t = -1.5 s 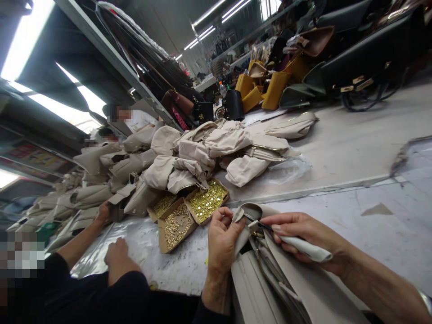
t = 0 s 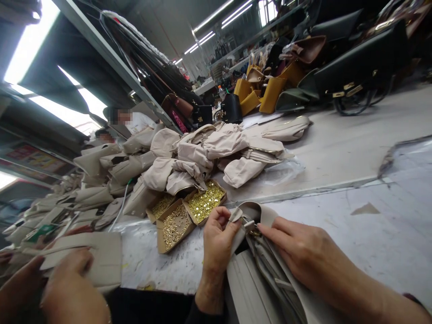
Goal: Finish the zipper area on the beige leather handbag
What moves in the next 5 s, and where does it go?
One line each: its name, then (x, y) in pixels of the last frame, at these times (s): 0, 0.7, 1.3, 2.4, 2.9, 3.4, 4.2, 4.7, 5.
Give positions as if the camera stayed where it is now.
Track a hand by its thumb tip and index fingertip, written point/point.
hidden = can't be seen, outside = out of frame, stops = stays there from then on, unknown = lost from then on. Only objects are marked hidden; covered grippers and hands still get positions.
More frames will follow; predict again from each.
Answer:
beige leather handbag: (270, 280) (266, 272) (265, 270) (251, 251) (247, 249) (249, 248) (255, 245) (256, 242) (256, 240)
screwdriver with white wrapped handle: hidden hidden hidden (268, 226) (270, 222) (275, 220) (246, 192) (249, 191) (250, 190)
left hand: (243, 217)/(232, 218) (243, 214)/(230, 213) (242, 213)/(231, 211) (233, 205)/(230, 202) (232, 204)/(230, 200) (233, 205)/(232, 202) (235, 201)/(232, 193) (237, 201)/(235, 194) (235, 200)/(237, 195)
right hand: (276, 237)/(257, 233) (268, 231)/(252, 226) (261, 227)/(251, 222) (245, 211)/(245, 212) (250, 212)/(248, 212) (256, 209)/(252, 212) (237, 202)/(241, 201) (238, 197)/(243, 202) (238, 196)/(244, 201)

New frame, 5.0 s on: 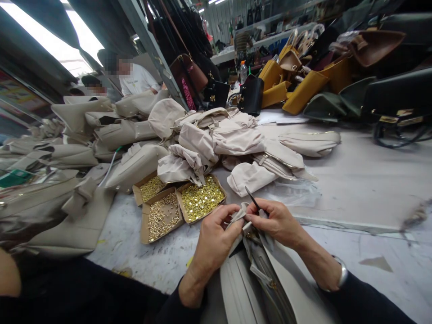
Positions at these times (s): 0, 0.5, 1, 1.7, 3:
beige leather handbag: (259, 279) (259, 278) (260, 283) (270, 307) outside
screwdriver with white wrapped handle: (261, 212) (259, 211) (259, 212) (244, 218) (243, 242)
left hand: (242, 219)/(244, 212) (238, 217)/(242, 211) (242, 225)/(242, 212) (238, 228)/(232, 216) (231, 234)/(219, 224)
right hand: (246, 215)/(251, 221) (244, 216)/(250, 223) (245, 215)/(247, 221) (255, 232)/(241, 218) (269, 254)/(258, 253)

